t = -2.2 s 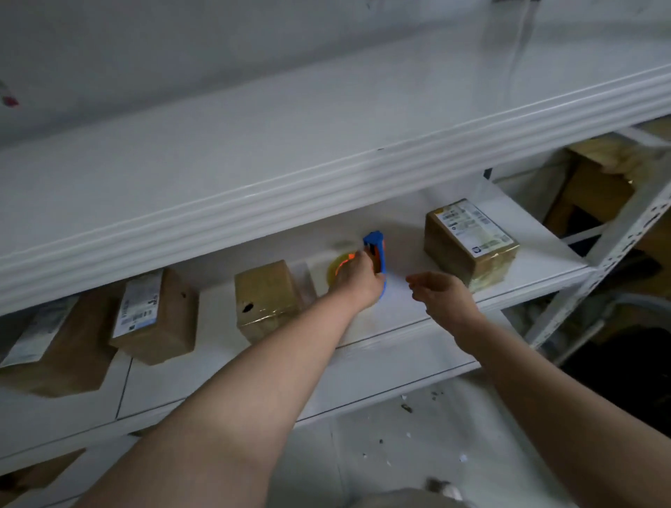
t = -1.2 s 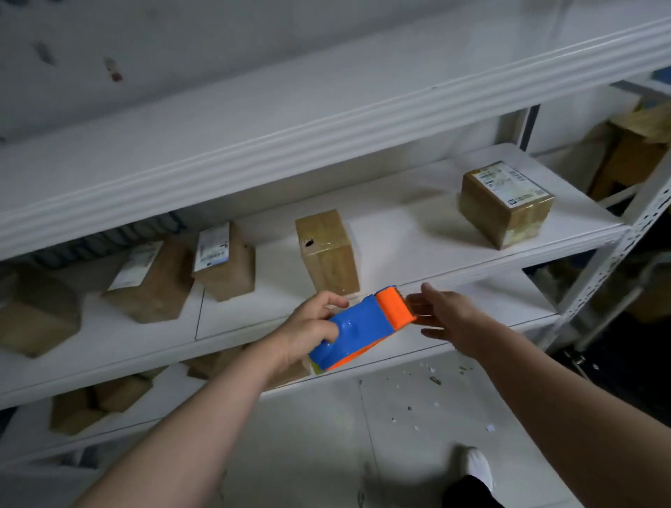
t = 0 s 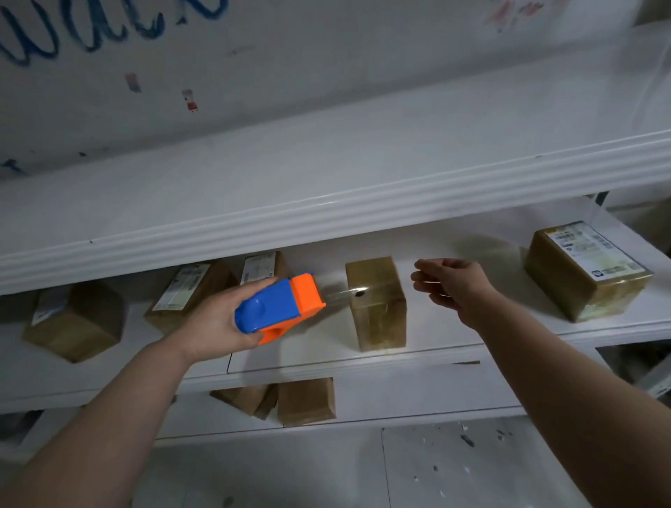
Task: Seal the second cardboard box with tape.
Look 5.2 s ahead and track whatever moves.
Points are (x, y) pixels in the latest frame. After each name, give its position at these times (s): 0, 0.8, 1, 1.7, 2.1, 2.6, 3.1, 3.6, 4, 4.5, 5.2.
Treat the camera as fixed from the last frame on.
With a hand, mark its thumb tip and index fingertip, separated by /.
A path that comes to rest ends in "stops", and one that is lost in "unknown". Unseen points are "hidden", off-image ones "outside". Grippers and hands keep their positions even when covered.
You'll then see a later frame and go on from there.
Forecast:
blue and orange tape dispenser: (278, 309) (289, 309) (294, 314) (314, 321) (313, 323) (324, 318) (395, 297) (356, 293) (307, 322) (336, 324) (338, 327)
small cardboard box with a hole: (376, 303) (376, 303) (376, 303) (376, 303) (374, 294) (379, 303) (403, 324) (411, 319) (407, 318) (414, 314) (409, 313)
left hand: (263, 339)/(277, 281) (270, 335)/(292, 287) (278, 338)/(298, 293) (300, 345)/(318, 301) (299, 347)/(315, 299) (309, 341)/(326, 294) (372, 312)/(390, 250) (319, 303)/(349, 256) (271, 334)/(300, 288) (305, 331)/(329, 287) (308, 334)/(329, 292)
right hand: (419, 262)/(416, 268) (421, 273)/(419, 278) (416, 285)/(415, 291) (414, 279)/(417, 269) (360, 331)/(353, 297) (400, 278)/(408, 271) (426, 341)/(421, 260) (428, 338)/(430, 278) (427, 338)/(428, 276) (401, 362)/(391, 293) (398, 342)/(405, 279)

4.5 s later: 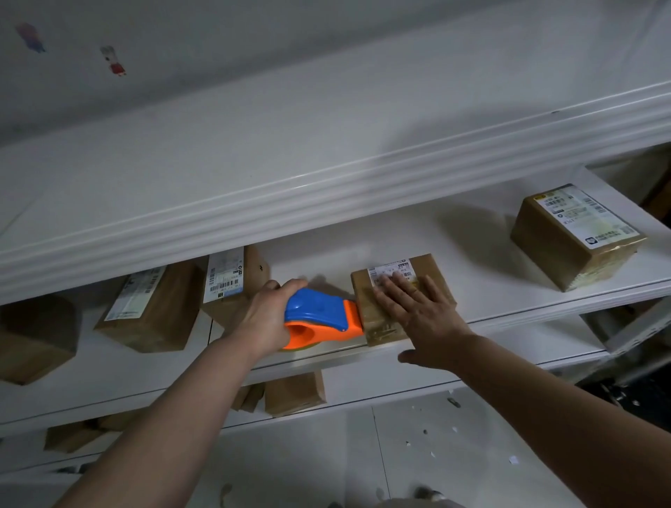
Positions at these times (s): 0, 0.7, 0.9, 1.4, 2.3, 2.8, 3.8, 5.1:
blue and orange tape dispenser: (319, 317) (321, 321) (319, 326) (373, 294) (351, 312) (340, 298) (312, 309) (389, 278)
small cardboard box with a hole: (402, 297) (396, 297) (397, 298) (430, 301) (429, 302) (402, 293) (401, 307) (424, 308)
left hand: (285, 329)/(307, 277) (288, 332)/(308, 283) (286, 342)/(304, 287) (327, 310)/(344, 252) (313, 321)/(336, 273) (300, 310)/(317, 256) (274, 310)/(296, 267) (337, 290)/(354, 227)
right hand: (392, 351)/(377, 280) (388, 331)/(391, 262) (380, 330)/(356, 251) (433, 345)/(438, 246) (421, 353)/(413, 253) (406, 319)/(407, 229) (421, 329)/(422, 254) (419, 327)/(426, 228)

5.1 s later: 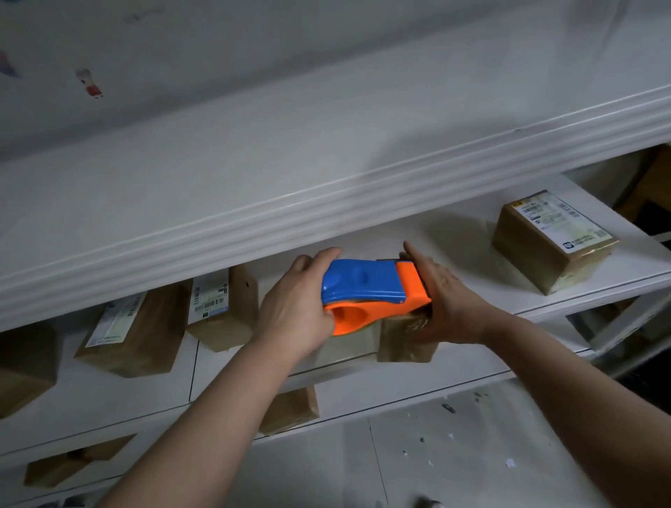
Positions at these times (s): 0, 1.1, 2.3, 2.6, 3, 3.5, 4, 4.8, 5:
blue and orange tape dispenser: (372, 292) (322, 321) (300, 331) (315, 333) (316, 337) (303, 307) (333, 303) (347, 312) (368, 311)
small cardboard box with a hole: (409, 319) (402, 309) (393, 325) (395, 324) (402, 321) (390, 309) (414, 315) (386, 321) (390, 328)
left hand: (321, 306)/(335, 243) (284, 329)/(297, 283) (259, 329)/(282, 286) (276, 327)/(296, 290) (278, 333)/(293, 294) (259, 322)/(270, 271) (282, 315)/(299, 265) (301, 312)/(317, 265) (326, 303)/(344, 263)
right hand: (405, 339)/(407, 240) (380, 333)/(356, 247) (410, 352)/(403, 278) (396, 384)/(382, 297) (365, 390)/(348, 317) (392, 346)/(391, 255) (407, 338)/(398, 253) (395, 353)/(412, 275) (404, 355)/(417, 266)

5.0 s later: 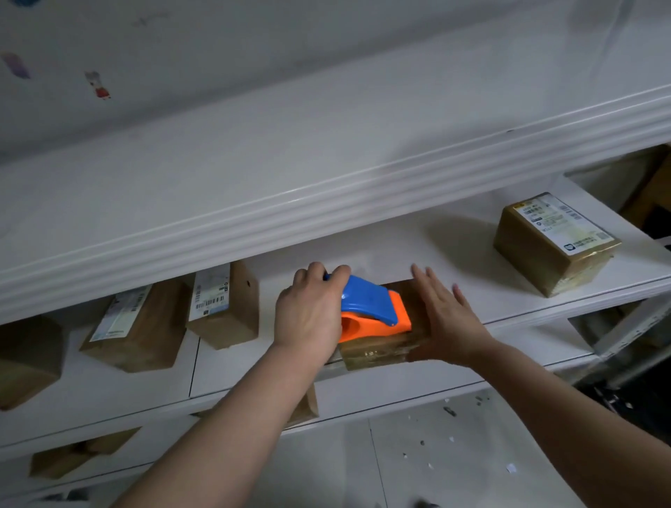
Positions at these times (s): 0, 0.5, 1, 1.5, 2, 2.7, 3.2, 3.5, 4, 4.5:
blue and orange tape dispenser: (365, 310) (268, 322) (296, 329) (289, 328) (344, 295) (313, 319) (345, 314) (351, 314) (285, 337) (277, 346)
small cardboard box with a hole: (387, 327) (379, 322) (381, 320) (373, 313) (398, 323) (392, 317) (374, 330) (374, 335) (368, 329) (368, 324)
left hand: (323, 301)/(341, 262) (224, 326)/(243, 278) (256, 327)/(275, 285) (250, 340)/(260, 289) (294, 291)/(316, 235) (266, 318)/(290, 273) (300, 310)/(322, 261) (304, 304)/(330, 259) (241, 335)/(264, 290) (241, 348)/(263, 291)
right hand: (401, 355)/(415, 266) (399, 344)/(393, 271) (368, 360)/(351, 293) (358, 344)/(347, 258) (391, 339)/(388, 253) (386, 369)/(365, 282) (381, 366)/(402, 276) (381, 355)/(390, 275) (386, 361)/(373, 285) (339, 368)/(321, 290)

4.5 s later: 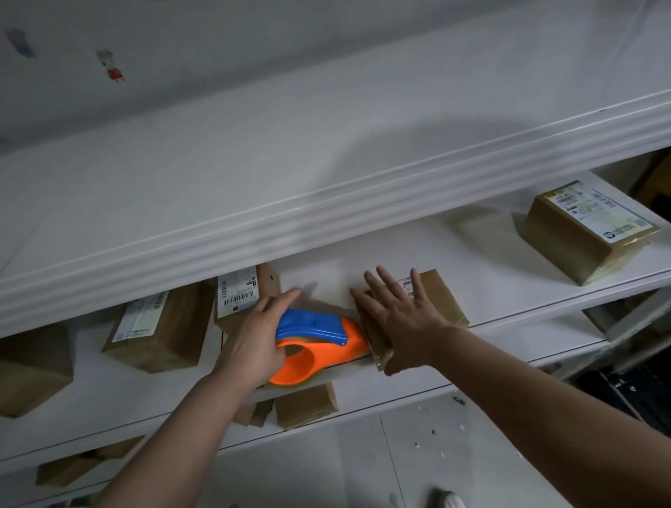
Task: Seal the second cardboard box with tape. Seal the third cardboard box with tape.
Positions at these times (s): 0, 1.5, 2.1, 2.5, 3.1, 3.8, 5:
blue and orange tape dispenser: (315, 341) (344, 303) (331, 315) (331, 315) (331, 315) (331, 315) (325, 314)
small cardboard box with a hole: (410, 316) (431, 311) (426, 312) (431, 310) (425, 300) (464, 259) (499, 248)
left hand: (279, 345)/(300, 285) (344, 320)/(337, 272) (389, 299)/(372, 273) (408, 302)/(383, 289) (403, 328)/(400, 310) (412, 317)/(409, 293) (272, 302)/(234, 292)
right hand: (380, 362)/(358, 282) (397, 343)/(388, 272) (412, 304)/(420, 252) (441, 294)/(459, 280) (457, 331)/(478, 275) (480, 274)/(489, 255) (297, 317)/(287, 291)

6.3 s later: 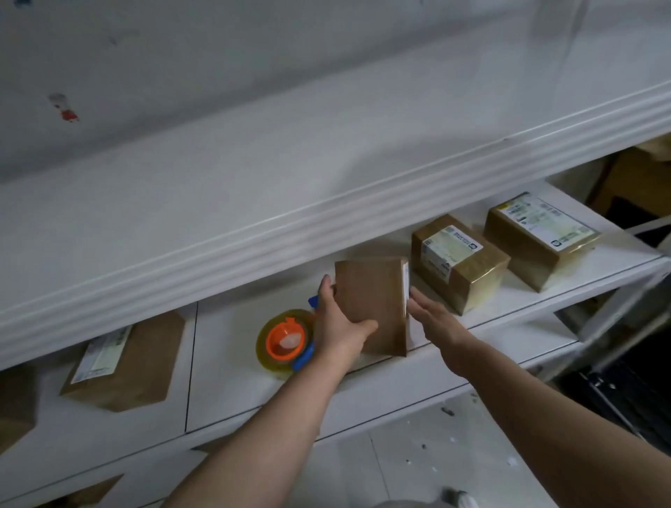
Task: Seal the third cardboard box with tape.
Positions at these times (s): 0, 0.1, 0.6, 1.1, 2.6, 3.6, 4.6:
blue and orange tape dispenser: (292, 338) (292, 338) (292, 338) (292, 338) (292, 338) (292, 338) (253, 401)
left hand: (380, 325)/(329, 275) (364, 319)/(337, 279) (367, 292)/(359, 292) (364, 293)/(363, 294) (345, 274)/(350, 279) (315, 287)/(318, 284) (238, 408)/(236, 412)
right hand: (401, 300)/(389, 295) (402, 296)/(389, 277) (405, 275)/(399, 282) (410, 286)/(404, 275) (410, 284)/(404, 279) (402, 287)/(399, 281) (381, 347)/(416, 319)

